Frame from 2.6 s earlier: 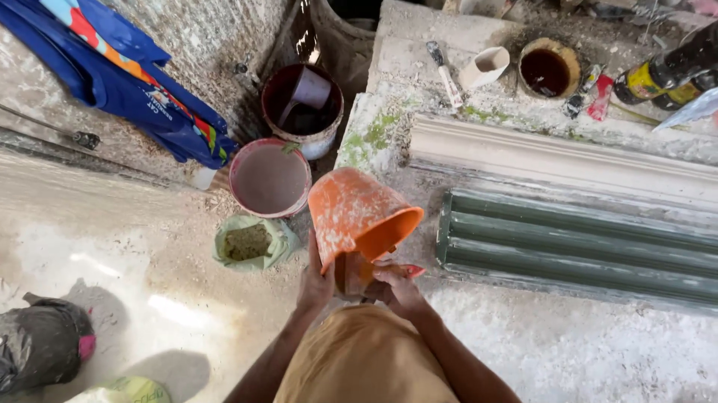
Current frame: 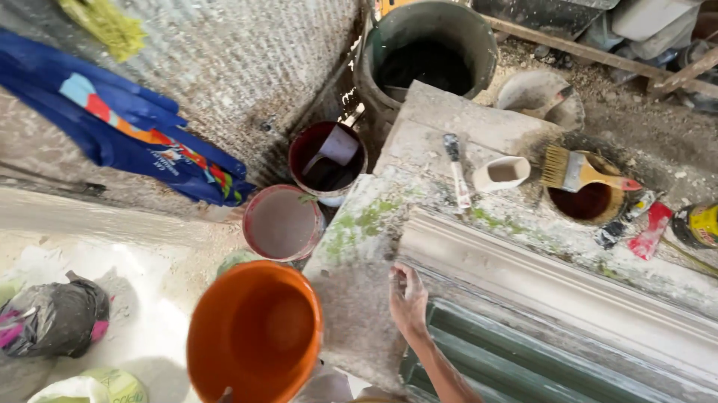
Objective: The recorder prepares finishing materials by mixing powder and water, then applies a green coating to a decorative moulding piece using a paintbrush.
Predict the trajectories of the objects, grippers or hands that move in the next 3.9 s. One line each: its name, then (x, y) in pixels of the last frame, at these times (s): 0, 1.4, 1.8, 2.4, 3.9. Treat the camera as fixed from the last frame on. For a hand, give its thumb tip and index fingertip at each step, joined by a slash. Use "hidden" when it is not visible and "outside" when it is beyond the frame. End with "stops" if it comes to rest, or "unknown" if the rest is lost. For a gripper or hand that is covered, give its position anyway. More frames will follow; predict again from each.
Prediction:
lavender plastic water dipper: (338, 147) (341, 135) (326, 156) (323, 156) (299, 188)
right hand: (392, 272)/(395, 265) (324, 156)/(335, 164) (329, 176)/(339, 176) (332, 170)/(334, 186) (301, 218)/(317, 217)

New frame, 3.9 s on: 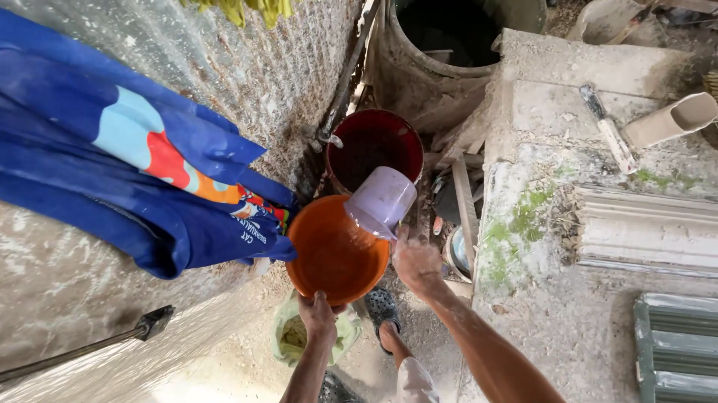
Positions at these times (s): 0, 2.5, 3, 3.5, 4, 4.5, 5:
orange plastic bucket: (335, 252) hidden hidden (309, 273) (322, 293) (331, 307) (331, 313)
lavender plastic water dipper: (381, 201) (391, 151) (386, 180) (372, 253) (358, 278) (390, 171) (383, 146)
right hand: (393, 238)/(406, 232) (398, 175)/(400, 187) (396, 211)/(406, 204) (387, 299)/(394, 288) (383, 319)/(388, 312) (393, 201)/(396, 197) (339, 266)/(345, 261)

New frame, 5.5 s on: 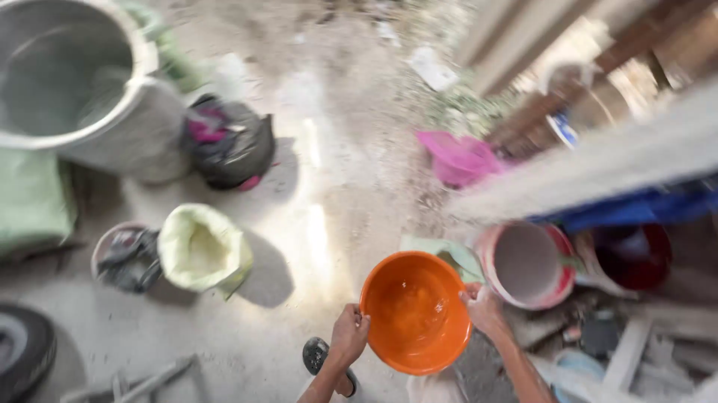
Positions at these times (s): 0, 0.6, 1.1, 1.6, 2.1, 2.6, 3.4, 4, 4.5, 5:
orange plastic bucket: (416, 312) (329, 394) (254, 320) (289, 304) stops
pale green sack of white powder: (204, 249) (204, 249) (204, 249) (192, 359) (200, 389) (153, 380) (165, 387) (144, 390) (148, 388) (160, 379)
left hand: (367, 315)/(361, 310) outside (218, 328)/(207, 332) outside/(249, 394) outside (184, 344)/(179, 340) (168, 365)/(155, 353) (176, 376)/(164, 361) (182, 361)/(174, 361) (171, 367)/(165, 366)
right hand: (460, 295)/(463, 292) (363, 360)/(367, 355) (289, 309)/(292, 310) (236, 331)/(243, 321) (241, 342)/(255, 354) (235, 373)/(227, 370) (229, 374)/(225, 363) (250, 355)/(259, 345) (265, 341)/(264, 326) (226, 372)/(228, 366)

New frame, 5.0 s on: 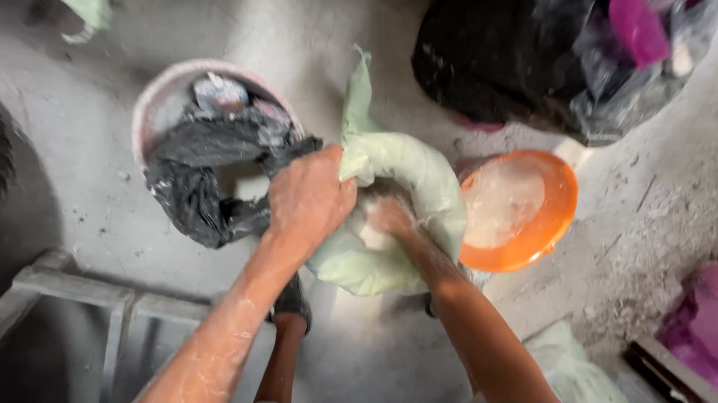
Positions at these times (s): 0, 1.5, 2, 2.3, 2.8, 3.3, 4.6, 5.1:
pale green sack of white powder: (387, 213) (361, 253) (349, 236) (347, 247) (337, 237) (361, 266) (336, 237) (329, 227)
left hand: (351, 178)/(337, 165) (371, 248)/(364, 233) (369, 186)/(350, 170) (367, 204)/(359, 177) (325, 206)/(333, 142) (358, 235)/(353, 214) (323, 208)/(343, 161) (315, 195)/(315, 164)
right hand: (363, 227)/(368, 221) (377, 247)/(376, 230) (376, 251)/(369, 233) (387, 263)/(379, 245) (431, 239)/(436, 234) (348, 274)/(352, 273) (410, 228)/(417, 203) (435, 212)/(452, 197)

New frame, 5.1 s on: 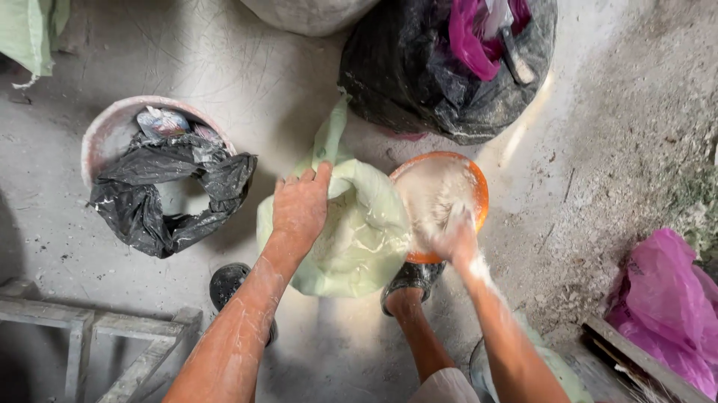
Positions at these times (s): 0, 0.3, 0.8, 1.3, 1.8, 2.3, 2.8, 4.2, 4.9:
pale green sack of white powder: (337, 227) (363, 258) (393, 277) (372, 251) (348, 240) (349, 233) (387, 202) (348, 241) (380, 218)
left hand: (323, 198)/(323, 167) (363, 229)/(362, 216) (372, 258)/(368, 238) (375, 242)/(377, 202) (330, 255)/(276, 228) (314, 262)/(304, 254) (355, 267)/(349, 254) (307, 260)/(297, 253) (341, 266)/(332, 254)
right hand: (440, 216)/(456, 201) (397, 254)/(402, 246) (400, 273)/(402, 263) (401, 277)/(397, 267) (440, 259)/(446, 251) (416, 252)/(414, 241) (336, 222)/(333, 209) (453, 228)/(464, 220) (355, 245)/(350, 236)

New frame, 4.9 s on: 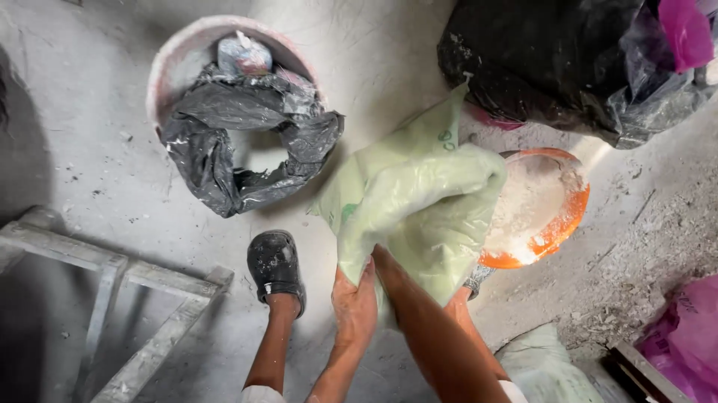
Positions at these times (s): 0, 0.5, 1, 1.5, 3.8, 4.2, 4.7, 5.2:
pale green sack of white powder: (413, 213) (382, 238) (374, 239) (371, 242) hidden hidden hidden hidden
left hand: (366, 260)/(354, 245) (334, 253)/(315, 254) (330, 257)/(308, 256) (347, 287)/(327, 277) unknown
right hand: (369, 236)/(363, 226) (455, 246)/(441, 249) (464, 219)/(477, 209) (474, 243)/(485, 234) unknown

